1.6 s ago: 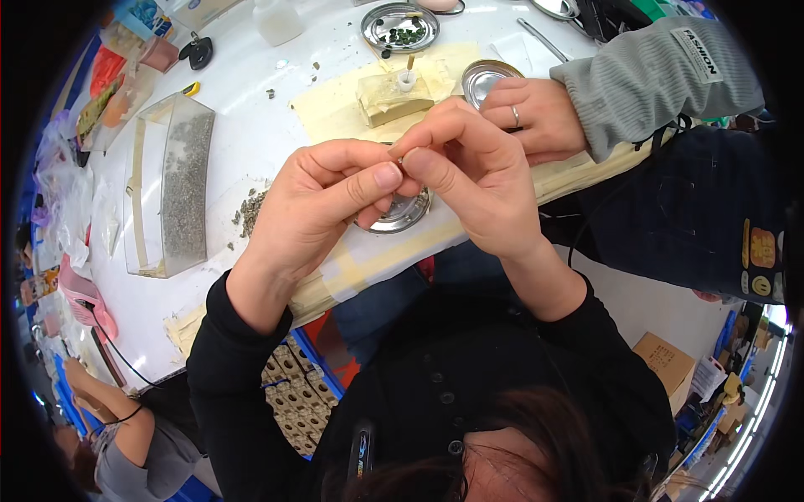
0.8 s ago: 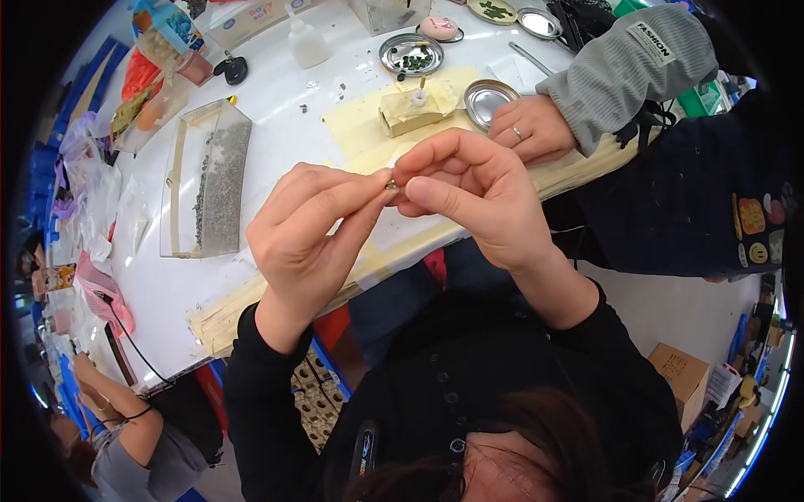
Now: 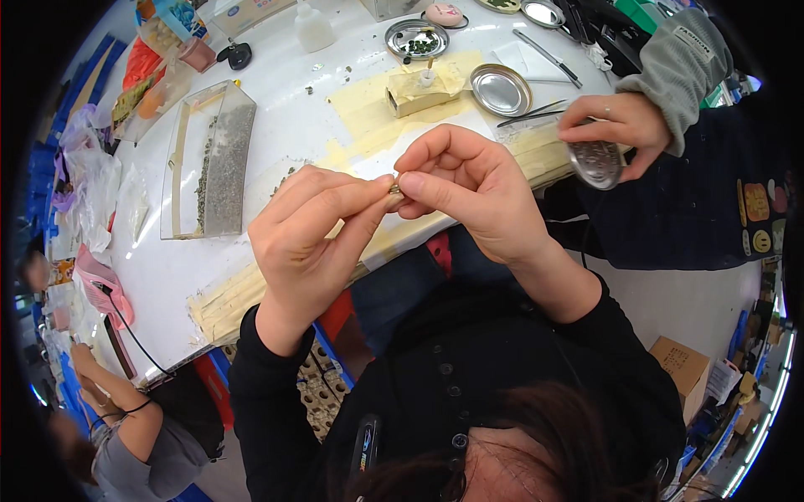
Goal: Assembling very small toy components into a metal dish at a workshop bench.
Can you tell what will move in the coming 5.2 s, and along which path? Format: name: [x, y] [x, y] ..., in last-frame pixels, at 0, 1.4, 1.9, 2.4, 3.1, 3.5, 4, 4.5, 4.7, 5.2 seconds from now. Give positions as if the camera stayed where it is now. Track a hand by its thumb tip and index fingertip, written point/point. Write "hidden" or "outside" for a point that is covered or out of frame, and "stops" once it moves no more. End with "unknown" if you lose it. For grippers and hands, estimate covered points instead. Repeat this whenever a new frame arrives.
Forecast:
small metal toy component: [396, 187] [381, 151] [362, 162] [406, 160] [398, 148] stops
round steel dish: [500, 90] [498, 86] [416, 158] stops
left hand: [388, 200]/[385, 181] [373, 160]/[371, 151] [356, 172]/[350, 162] [396, 173]/[392, 159] [393, 163]/[395, 154] [391, 158]/[380, 139] [394, 162]/[385, 146] [393, 160]/[387, 144] [389, 162]/[387, 142] [395, 157]/[388, 139]
right hand: [411, 182]/[399, 166] [501, 110]/[505, 106] [450, 193]/[447, 184] [426, 168]/[422, 153] [418, 154]/[402, 134] [410, 151]/[397, 136] [413, 152]/[405, 137] [414, 152]/[409, 143] stops

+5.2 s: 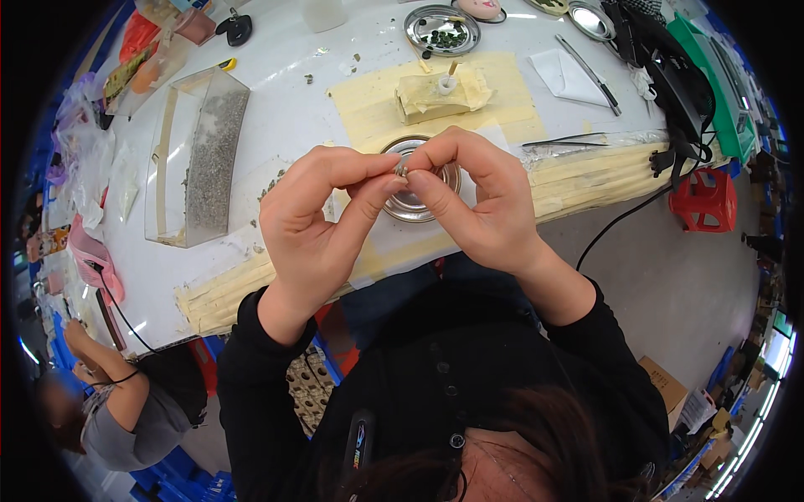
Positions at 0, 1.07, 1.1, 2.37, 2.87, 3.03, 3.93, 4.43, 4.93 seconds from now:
small metal toy component: [402, 168] [415, 121] [415, 118] hidden [407, 139] stops
glue needle with tan handle: [452, 69] [452, 69] [452, 69] [460, 111] [458, 112] [461, 110] [455, 72] [472, 107] [464, 110]
left hand: [394, 182]/[388, 162] [400, 136]/[403, 116] [400, 132]/[402, 112] unknown
right hand: [410, 180]/[410, 174] [484, 87]/[485, 66] [493, 74]/[492, 53] [473, 102]/[464, 100] [476, 104]/[462, 98] [483, 102]/[463, 95] [462, 75]/[473, 70] [472, 99]/[477, 98] [472, 102]/[470, 97]

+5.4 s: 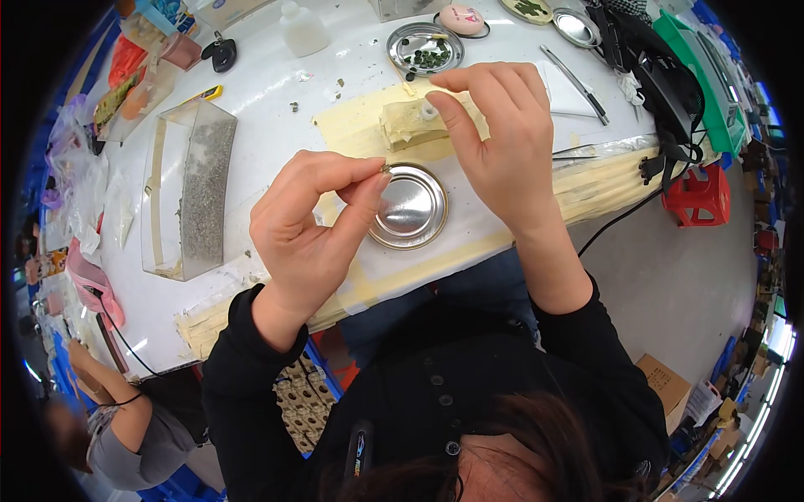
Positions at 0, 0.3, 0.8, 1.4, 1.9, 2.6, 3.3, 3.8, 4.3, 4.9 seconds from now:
small metal toy component: [384, 168] [390, 175] [390, 177] [396, 183] [392, 171] [394, 175] [399, 181] [404, 182] [392, 176] [411, 192]
left hand: [378, 183]/[374, 163] [381, 187]/[378, 168] [376, 189]/[375, 175] [377, 190]/[381, 178] [375, 183]/[376, 173] [381, 184]/[379, 175] [383, 186]/[384, 181] [387, 191]/[388, 183] [379, 185]/[379, 177] [392, 199]/[399, 185]
right hand: [443, 94]/[450, 88] [407, 168]/[400, 175] [399, 180]/[409, 175] [404, 182]/[403, 178] [403, 177]/[410, 166] [406, 183]/[408, 176] [410, 175]/[400, 173] [415, 170]/[395, 176] [403, 186]/[402, 171] [423, 175]/[401, 183]

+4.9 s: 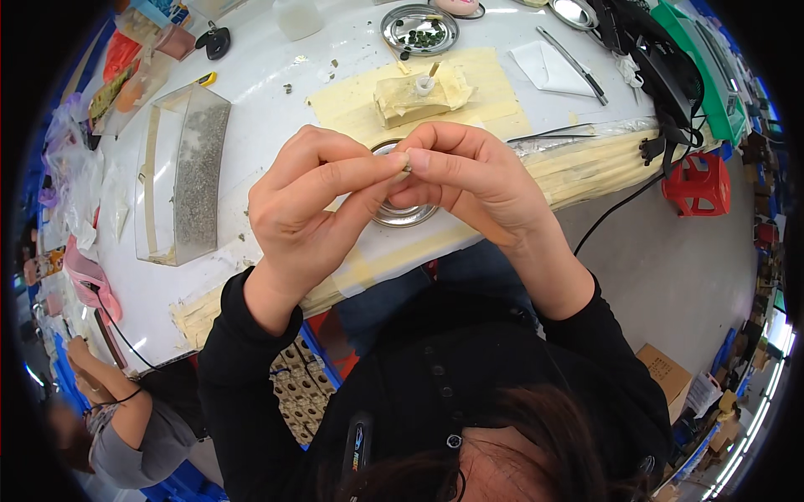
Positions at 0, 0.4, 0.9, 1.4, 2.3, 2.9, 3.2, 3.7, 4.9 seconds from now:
small metal toy component: [407, 166] [393, 149] [397, 153] [398, 152] [413, 167] [399, 154] [401, 153] hidden [405, 155]
left hand: [388, 174]/[395, 157] [381, 161]/[379, 150] [380, 164]/[383, 153] [386, 165]/[387, 150] [390, 183]/[395, 163] [377, 164]/[381, 150] [380, 165]/[383, 151] [379, 166]/[381, 154] [390, 170]/[391, 158]
right hand: [419, 147]/[397, 157] [407, 151]/[396, 148] [409, 152]/[401, 144] [414, 151]/[401, 152] [428, 156]/[409, 160] [408, 164]/[407, 153] [411, 153]/[403, 143] [402, 162]/[405, 151] [416, 147]/[403, 155]

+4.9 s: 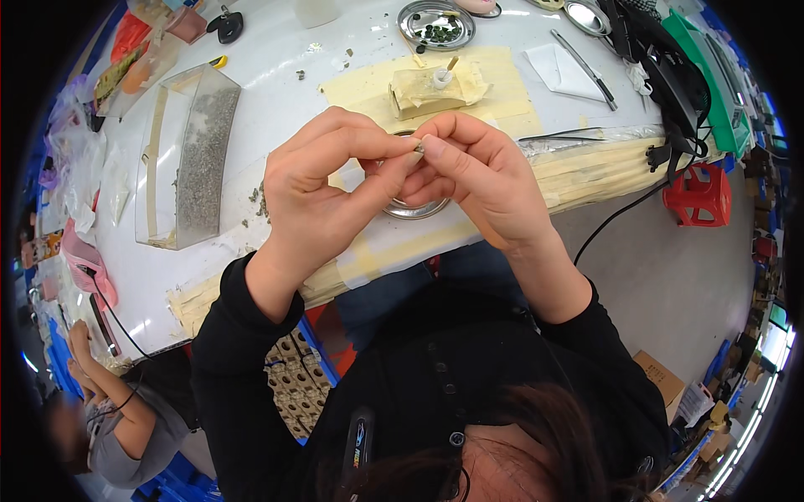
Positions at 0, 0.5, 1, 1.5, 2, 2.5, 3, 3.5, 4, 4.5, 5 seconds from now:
small metal toy component: [420, 147] [413, 146] [414, 143] [423, 150] [420, 146] [408, 139] [409, 139] [416, 143] [417, 143] [416, 142] [417, 167]
left hand: [403, 160]/[406, 148] [396, 154]/[400, 143] [394, 155]/[399, 144] [399, 159]/[410, 144] [401, 158]/[406, 142] [395, 153]/[395, 141] [395, 151]/[393, 143] [394, 155]/[398, 138] [396, 155]/[400, 138] [394, 156]/[398, 138] [295, 84]/[296, 73]
right hand: [432, 139]/[417, 147] [419, 149]/[413, 142] [428, 144]/[415, 141] unknown

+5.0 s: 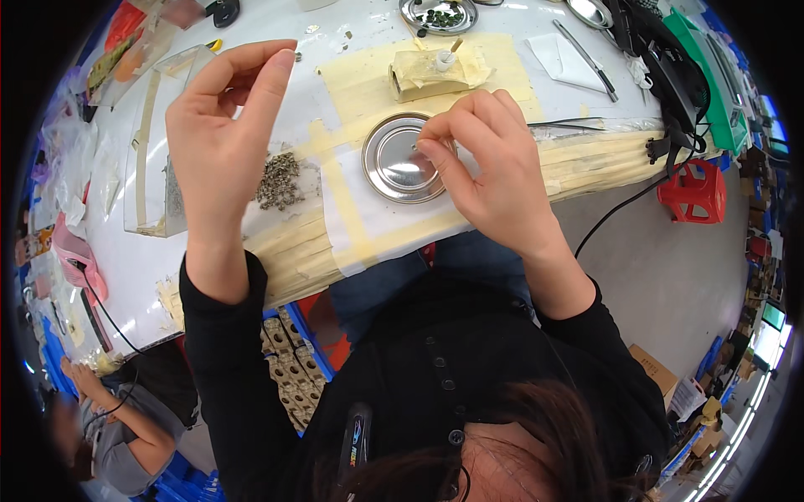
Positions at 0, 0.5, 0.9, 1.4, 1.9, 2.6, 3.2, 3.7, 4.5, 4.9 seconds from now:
glue needle with tan handle: [456, 46] [456, 46] [456, 46] [456, 46] [456, 46] [456, 46] [456, 46] [456, 46] [456, 46] [482, 44]
small metal toy component: hidden hidden hidden hidden [386, 122] [391, 123] [398, 133] [407, 132] [397, 131] [397, 131]
left hand: [291, 63]/[292, 52] [274, 122]/[269, 124] [260, 153]/[255, 152] [330, 93]/[349, 73] [360, 121]/[376, 109] [368, 132]/[382, 115] [385, 150]/[390, 123] [390, 154]/[394, 128] [378, 143]/[376, 130] [381, 147]/[379, 132]
right hand: [433, 143]/[439, 141] [429, 146]/[434, 146] [429, 143]/[437, 139] [422, 144]/[432, 140] [399, 135]/[408, 121] [407, 133]/[418, 126] [403, 146]/[399, 135] [418, 135]/[399, 136] [472, 49]/[476, 42] [483, 49]/[490, 42]

